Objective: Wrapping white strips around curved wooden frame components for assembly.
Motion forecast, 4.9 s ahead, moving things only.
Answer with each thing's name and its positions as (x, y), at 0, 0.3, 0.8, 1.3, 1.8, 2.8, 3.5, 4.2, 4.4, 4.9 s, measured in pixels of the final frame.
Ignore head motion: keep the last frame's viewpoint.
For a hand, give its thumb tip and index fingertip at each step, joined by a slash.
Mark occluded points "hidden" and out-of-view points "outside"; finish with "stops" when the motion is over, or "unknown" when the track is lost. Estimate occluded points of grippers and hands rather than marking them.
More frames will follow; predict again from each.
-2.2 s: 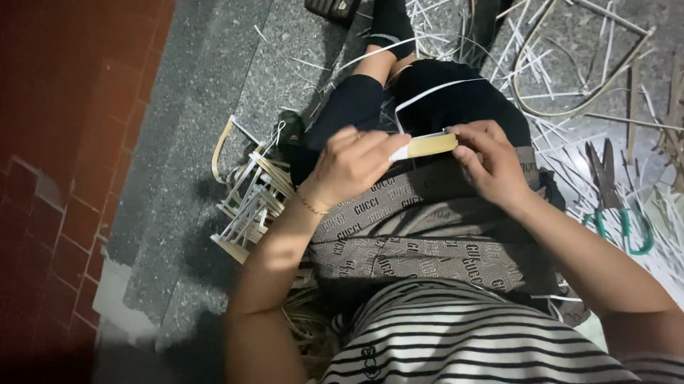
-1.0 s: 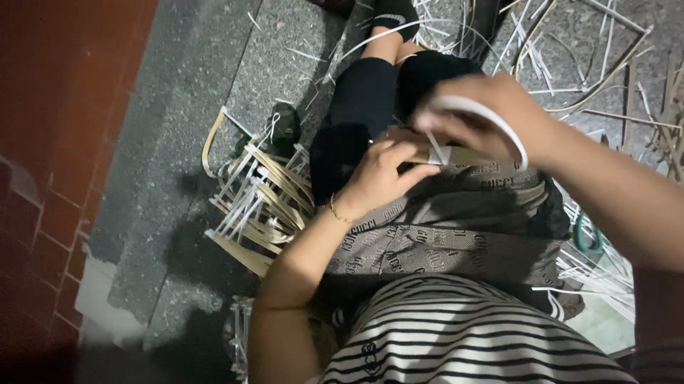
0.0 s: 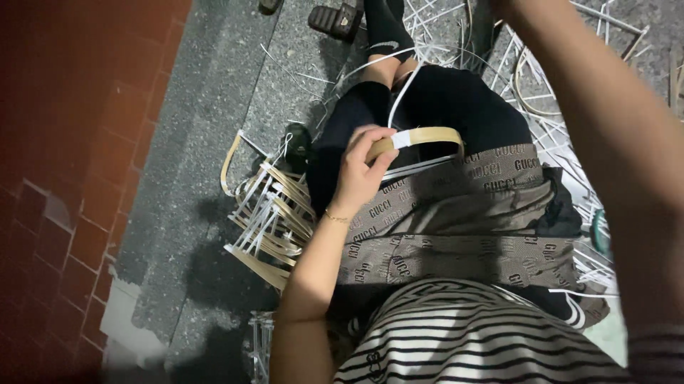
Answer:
curved wooden frame with white crossbars: (417, 144) (414, 137) (423, 147) (433, 158) (423, 152) (431, 151) (420, 161) (415, 158) (412, 158) (421, 148)
white wrapping strip: (401, 94) (386, 161) (457, 193) (439, 151) (415, 196) (491, 115) (456, 92) (450, 62) (427, 78) (391, 88)
left hand: (395, 151)/(391, 133) (407, 143)/(408, 131) (409, 158)/(412, 141) (424, 173)/(429, 144) (416, 166)/(420, 147) (423, 157)/(415, 141) (433, 167)/(414, 143) (432, 160)/(407, 136) (428, 154)/(404, 130) (421, 142)/(403, 126)
right hand: (471, 2)/(470, 13) (422, 165)/(406, 159) (436, 168)/(441, 162) (436, 111)/(443, 119) (439, 185)/(420, 178) outside (433, 140)/(427, 130) (428, 145)/(420, 128) (430, 140)/(423, 112) (418, 170)/(407, 161)

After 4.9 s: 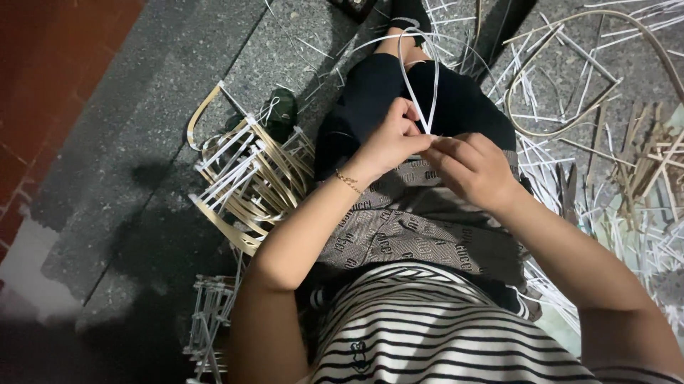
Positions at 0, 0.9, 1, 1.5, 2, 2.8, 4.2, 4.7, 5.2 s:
curved wooden frame with white crossbars: (434, 142) (437, 133) (434, 129) (427, 127) (505, 110) (463, 161) (492, 176) (503, 166) (503, 166)
white wrapping strip: (419, 75) (431, 219) (422, 228) (542, 172) (598, 173) (527, 215) (478, 127) (459, 154) (453, 153)
left hand: (431, 137)/(416, 118) (428, 128)/(414, 106) (427, 128)/(413, 106) (434, 146)/(423, 138) (467, 149)/(479, 124) (451, 163)/(470, 140) (409, 151)/(415, 150) (432, 159)/(436, 156) (433, 159)/(435, 158)
right hand: (430, 162)/(425, 149) (436, 160)/(425, 148) (434, 155)/(428, 145) (469, 98)/(471, 99) (541, 154)/(539, 143) (484, 181)/(473, 167) (565, 173)/(569, 177) (449, 191)/(450, 179) (448, 189)/(449, 176)

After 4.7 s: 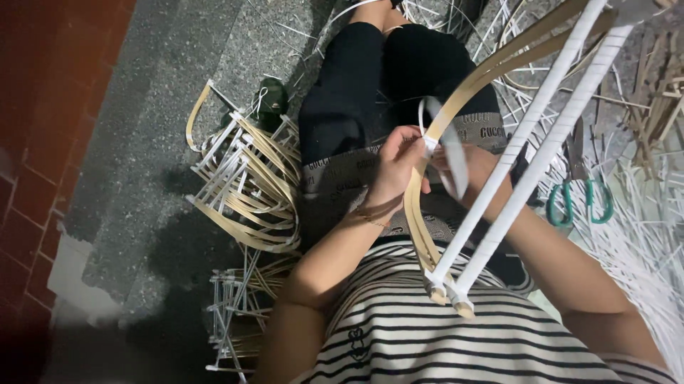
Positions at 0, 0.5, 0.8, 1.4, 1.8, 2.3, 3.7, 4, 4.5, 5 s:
curved wooden frame with white crossbars: (497, 139) (497, 139) (494, 134) (533, 169) (529, 151) (471, 116) (535, 165) (499, 143) (481, 130) (450, 149)
white wrapping strip: (447, 133) (440, 134) (437, 140) (451, 181) (466, 115) (417, 134) (440, 119) (447, 149) (461, 130) (459, 142)
right hand: (443, 173)/(440, 162) (441, 171)/(438, 159) (441, 168)/(438, 157) (447, 158)/(444, 145) (458, 160)/(455, 146) (463, 158)/(455, 142) (440, 146)/(447, 139) (486, 161)/(490, 161) (464, 140)/(473, 126) (485, 136)/(478, 139)

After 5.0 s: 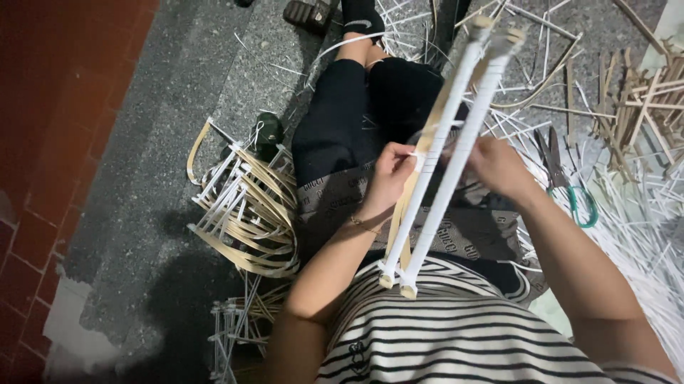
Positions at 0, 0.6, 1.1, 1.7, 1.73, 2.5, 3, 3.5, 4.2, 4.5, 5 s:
curved wooden frame with white crossbars: (438, 160) (411, 194) (413, 171) (436, 113) (440, 111) (473, 110) (361, 53) (398, 134) (409, 165) (406, 167) (401, 171)
white wrapping strip: (447, 153) (457, 156) (497, 161) (492, 146) (492, 144) hidden hidden hidden hidden hidden hidden
white wrapping strip: hidden hidden hidden hidden hidden hidden hidden hidden (430, 131) (412, 257) (427, 248)
green-handled scissors: (560, 181) (560, 181) (560, 181) (584, 188) (587, 193) (548, 201) (584, 220) stops
left hand: (414, 157)/(412, 155) (420, 164)/(427, 164) (440, 163)/(452, 169) (455, 149)/(463, 146) (456, 148)/(465, 145) (469, 152)/(473, 147) (328, 111)/(326, 118) (358, 156)/(357, 130) (394, 174)/(386, 161) (393, 176)/(389, 159) (388, 173)/(392, 155)
right hand: (471, 146)/(464, 149) (483, 163)/(486, 121) (532, 168)/(545, 149) (566, 207)/(593, 186) (561, 214)/(581, 193) (526, 220)/(543, 201) (516, 174)/(520, 165) (455, 110)/(457, 108) (414, 192)/(421, 189) (406, 189)/(410, 188) (405, 189)/(417, 183)

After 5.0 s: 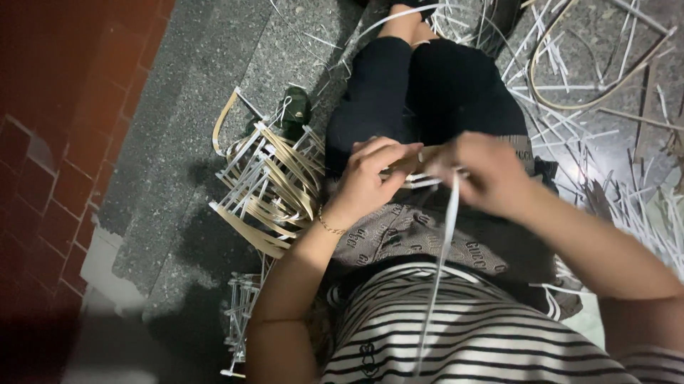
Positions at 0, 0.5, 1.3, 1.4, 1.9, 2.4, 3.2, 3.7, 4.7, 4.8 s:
curved wooden frame with white crossbars: (425, 165) (439, 170) (426, 165) (435, 168) (446, 156) (431, 165) (442, 162) (472, 118) (521, 132) (514, 131)
white wrapping strip: (444, 251) (396, 112) (431, 90) (414, 76) (417, 163) (410, 102) (409, 117) (414, 127) (427, 138) (426, 137)
left hand: (412, 166)/(418, 147) (412, 180)/(416, 160) (407, 174)/(409, 151) (412, 181)/(413, 157) (413, 162)/(415, 148) (411, 175)/(416, 154) (409, 171)/(422, 148) (374, 126)/(390, 122) (408, 145)/(429, 152) (404, 145)/(428, 149)
right hand: (428, 186)/(442, 180) (418, 163)/(417, 165) (419, 124)/(432, 135) (410, 121)/(424, 135) (427, 190)/(412, 186) (410, 148)/(419, 157) (420, 138)/(420, 143) (473, 114)/(470, 94) (423, 150)/(428, 148) (429, 143)/(445, 134)

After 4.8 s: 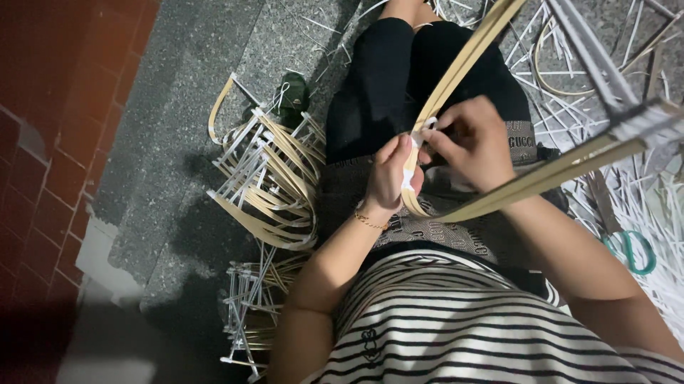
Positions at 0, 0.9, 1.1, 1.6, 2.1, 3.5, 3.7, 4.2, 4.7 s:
curved wooden frame with white crossbars: (513, 123) (519, 123) (508, 118) (522, 140) (528, 143) (408, 81) (403, 81) (410, 62) (405, 113)
white wrapping strip: (425, 127) (421, 143) (415, 144) hidden hidden (474, 166) (498, 152) hidden hidden
green-handled scissors: (620, 235) (620, 235) (620, 235) (620, 235) (620, 235) (661, 201) (610, 223) (647, 189) outside
left hand: (402, 135)/(426, 140) (408, 139)/(426, 152) (405, 145)/(421, 143) (403, 138)/(428, 168) (409, 139)/(431, 171) (459, 134)/(464, 133) (473, 130)/(474, 131) (422, 143)/(421, 123) (397, 155)/(380, 160)
right hand: (428, 133)/(444, 124) (429, 143)/(428, 131) (426, 158)/(424, 145) (443, 172)/(426, 164) (440, 170)/(435, 163) (627, 230)/(655, 216) (550, 243)/(573, 208) (583, 208)/(614, 203) (539, 110)/(543, 103)

